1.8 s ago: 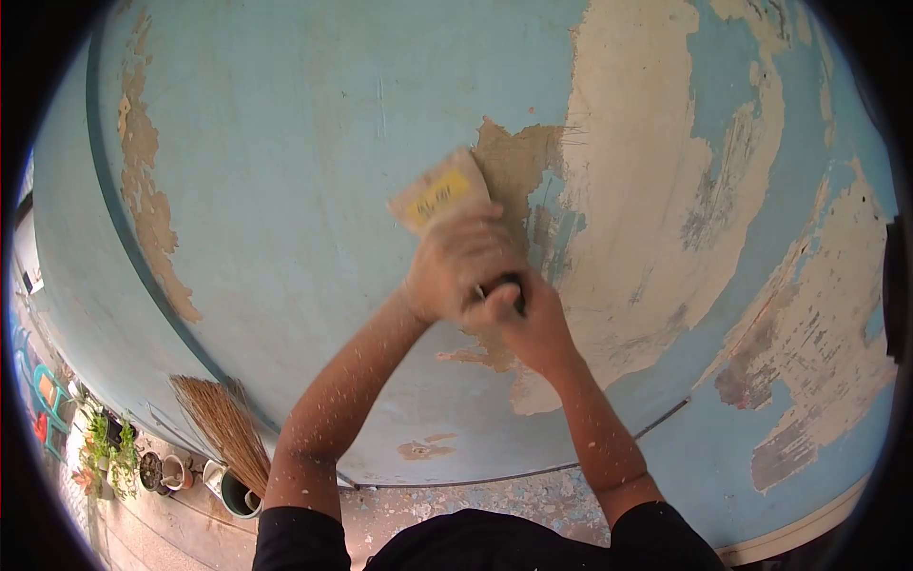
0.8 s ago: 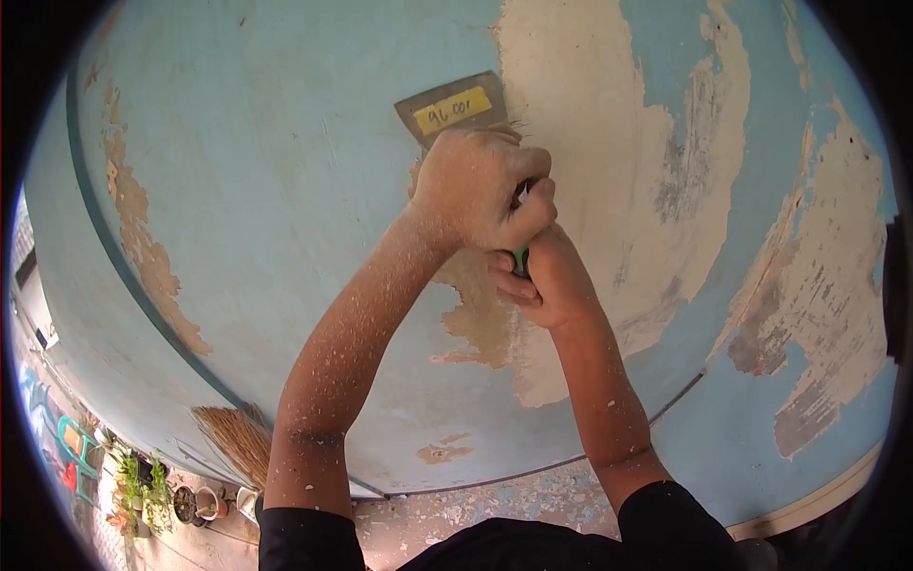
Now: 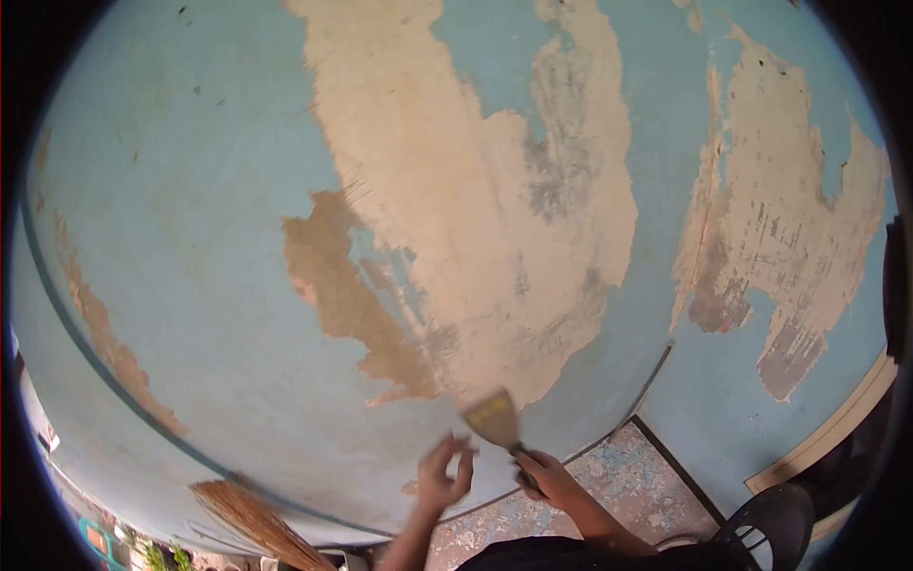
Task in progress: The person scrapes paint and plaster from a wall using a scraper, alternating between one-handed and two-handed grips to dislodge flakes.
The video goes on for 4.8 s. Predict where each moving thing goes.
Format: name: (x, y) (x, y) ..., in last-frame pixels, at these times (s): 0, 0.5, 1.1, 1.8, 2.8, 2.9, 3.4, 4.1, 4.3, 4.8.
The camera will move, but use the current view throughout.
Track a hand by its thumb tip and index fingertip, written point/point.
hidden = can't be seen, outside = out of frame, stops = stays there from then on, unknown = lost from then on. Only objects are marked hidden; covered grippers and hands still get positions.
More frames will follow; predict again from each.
metal paint scraper with yellow label: (506, 440) (587, 212) (557, 162) (519, 130) (408, 29) (347, 10) (411, 50) (343, 32) (431, 39) (138, 165)
left hand: (465, 456)/(467, 449) (494, 446)/(501, 449) (503, 454)/(512, 457) (490, 469)/(499, 468) (421, 488)/(434, 484) (416, 487)/(430, 483) (416, 475)/(433, 472) (398, 474)/(417, 473) (392, 482)/(414, 480) (383, 478)/(400, 478)
right hand: (522, 454)/(517, 468) (589, 237)/(585, 254) (565, 189)/(571, 204) (543, 156)/(558, 163) (433, 51)/(477, 53) (359, 30)/(411, 22) (425, 69)/(478, 78) (359, 50)/(418, 52) (448, 55)/(495, 55) (155, 170)/(190, 136)

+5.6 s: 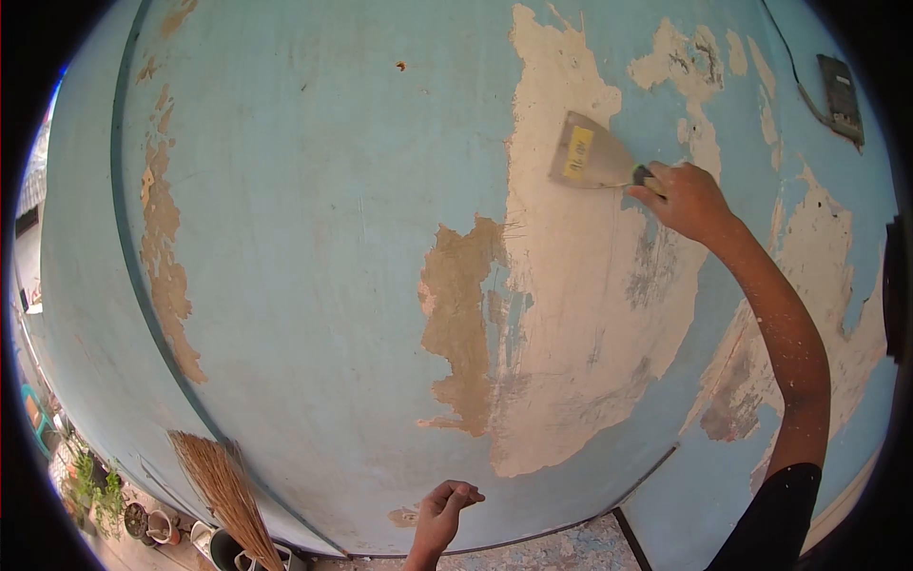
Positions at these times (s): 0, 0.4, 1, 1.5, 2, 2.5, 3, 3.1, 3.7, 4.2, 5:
metal paint scraper with yellow label: (618, 168) (558, 141) (582, 154) (522, 294) (493, 338) (505, 307) (512, 276) (537, 288) (505, 275) (520, 299) (490, 337)
left hand: (461, 485)/(472, 492) (452, 495)/(464, 502) (521, 447)/(523, 450) (475, 431)/(468, 415) (476, 348)/(498, 310) (510, 307)/(511, 289) (511, 281)/(506, 254) (536, 297)/(524, 260) (520, 299)/(511, 244) (553, 336)/(536, 274) (526, 350)/(503, 310)
right hand: (634, 190)/(656, 183) (571, 172)/(601, 167) (594, 178)/(623, 175) (538, 326)/(564, 328) (508, 372)/(524, 361) (649, 354)/(588, 349) (617, 270)/(589, 289) (637, 291)/(613, 306) (606, 250)/(592, 272) (637, 289)/(607, 306) (567, 318)/(565, 335)

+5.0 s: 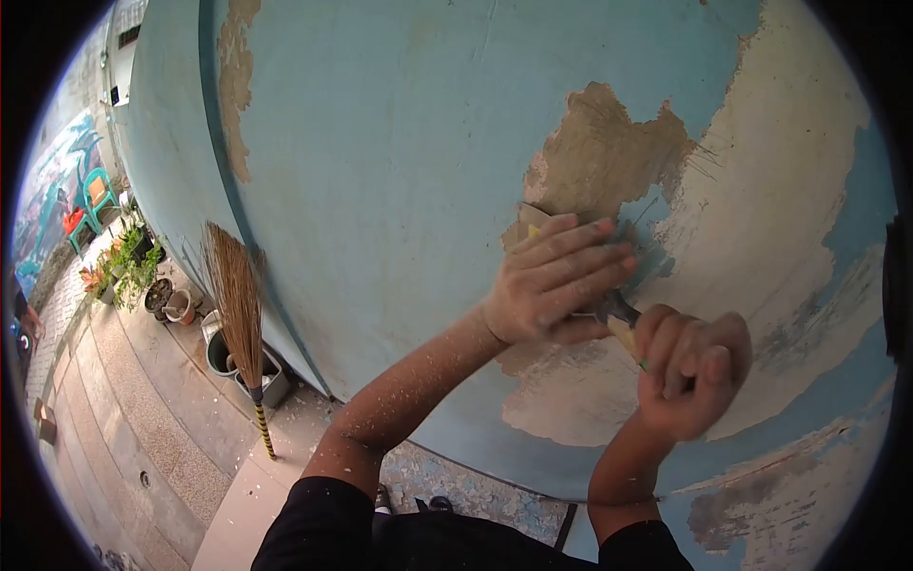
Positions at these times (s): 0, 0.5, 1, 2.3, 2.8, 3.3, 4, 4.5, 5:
metal paint scraper with yellow label: (593, 288) (585, 309) (606, 339) (555, 339) (520, 331) (549, 342) (556, 352) (556, 341) (534, 311)
left hand: (626, 335)/(630, 259) (613, 351)/(620, 280) (630, 387)/(642, 313) (573, 363)/(582, 324) (534, 358)/(543, 319) (557, 365)/(573, 332) (564, 378)/(577, 342) (569, 371)/(589, 332) (553, 344)/(560, 308)
right hand: (724, 353)/(695, 365) (693, 371)/(668, 386) (731, 415)/(699, 412) (654, 408)/(632, 404) (602, 403)/(583, 394) (647, 425)/(616, 412) (653, 440)/(620, 435) (658, 440)/(627, 427) (653, 380)/(622, 389)

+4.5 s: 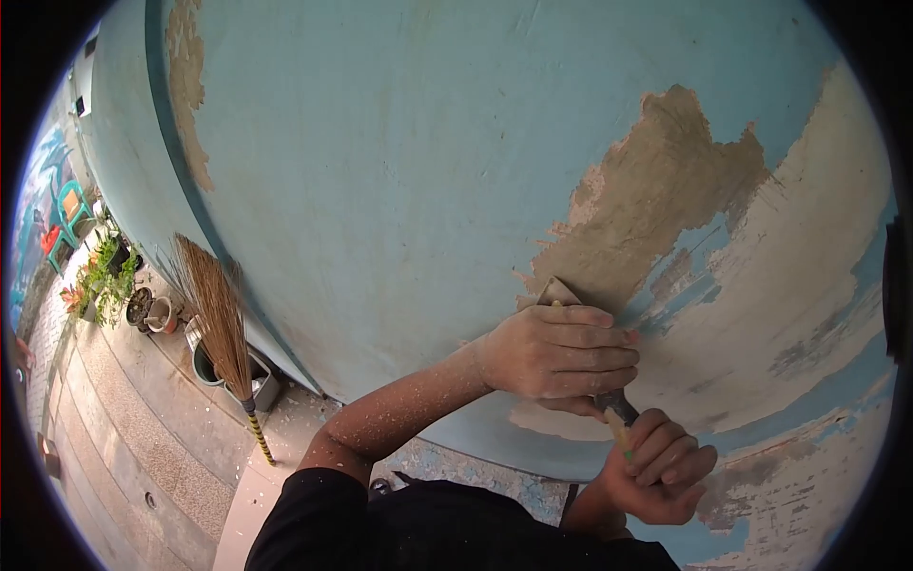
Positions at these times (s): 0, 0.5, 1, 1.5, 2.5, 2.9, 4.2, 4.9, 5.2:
metal paint scraper with yellow label: (596, 381) (570, 346) (609, 388) (578, 379) (576, 365) (558, 354) (635, 387) (615, 377) (586, 361)
left hand: (607, 409)/(630, 368) (588, 379)/(596, 339) (620, 412)/(633, 376) (594, 406)/(608, 365) (593, 396)/(604, 358) (579, 391)/(588, 351) (628, 423)/(658, 380) (612, 393)/(633, 355) (601, 400)/(617, 359)
right hand: (703, 487)/(671, 471) (701, 428)/(664, 430) (729, 450)/(696, 450) (711, 451)/(674, 446) (708, 467)/(672, 455) (696, 438)/(660, 432) (760, 461)/(724, 458) (733, 471)/(699, 457) (722, 461)/(685, 452)

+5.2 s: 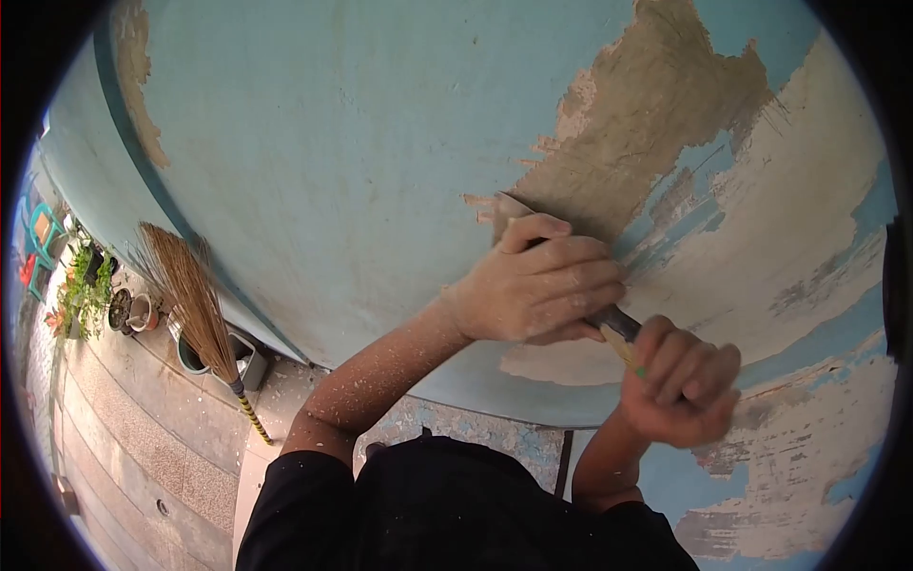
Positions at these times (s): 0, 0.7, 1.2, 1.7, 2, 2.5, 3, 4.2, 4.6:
metal paint scraper with yellow label: (585, 297) (559, 290) (583, 283) (577, 292) (563, 299) (548, 308) (603, 292) (581, 291) (578, 280)
left hand: (604, 341)/(619, 293) (603, 327)/(596, 268) (598, 290)/(617, 263) (584, 299)/(602, 269) (580, 307)/(598, 275) (555, 310)/(562, 273) (590, 302)/(614, 253) (585, 287)/(612, 245) (569, 292)/(585, 254)
right hand: (744, 405)/(702, 396) (770, 356)/(721, 353) (781, 363)/(736, 363) (760, 333)/(724, 352) (742, 363)/(699, 354) (693, 312)/(663, 335) (796, 360)/(744, 375) (803, 346)/(746, 364) (767, 308)/(719, 343)

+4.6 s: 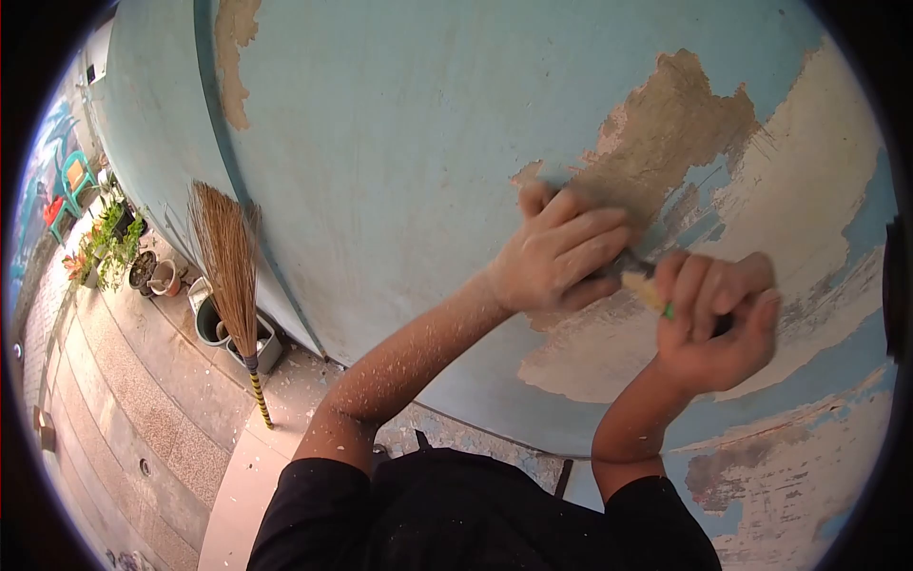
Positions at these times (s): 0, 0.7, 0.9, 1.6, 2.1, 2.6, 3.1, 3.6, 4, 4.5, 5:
metal paint scraper with yellow label: (606, 257) (592, 281) (558, 242) (604, 285) (570, 245) (499, 207) (518, 210) (490, 196) (500, 221) (511, 176) (522, 130)
left hand: (596, 278)/(612, 243) (588, 307)/(619, 280) (546, 269)/(577, 244) (593, 308)/(624, 294) (547, 259)/(581, 235) (505, 238)/(525, 215) (529, 234)/(544, 204) (510, 215)/(517, 185) (537, 246)/(532, 205) (559, 195)/(543, 150) (570, 165)/(547, 117)
right hand: (747, 270)/(714, 303) (736, 372)/(694, 365) (708, 324)/(661, 327) (718, 401)/(682, 387) (700, 336)/(654, 337) (649, 274)/(602, 287) (681, 247)/(634, 265) (652, 186)/(620, 233) (627, 158)/(606, 209) (608, 44)/(623, 131) outside/(664, 52)

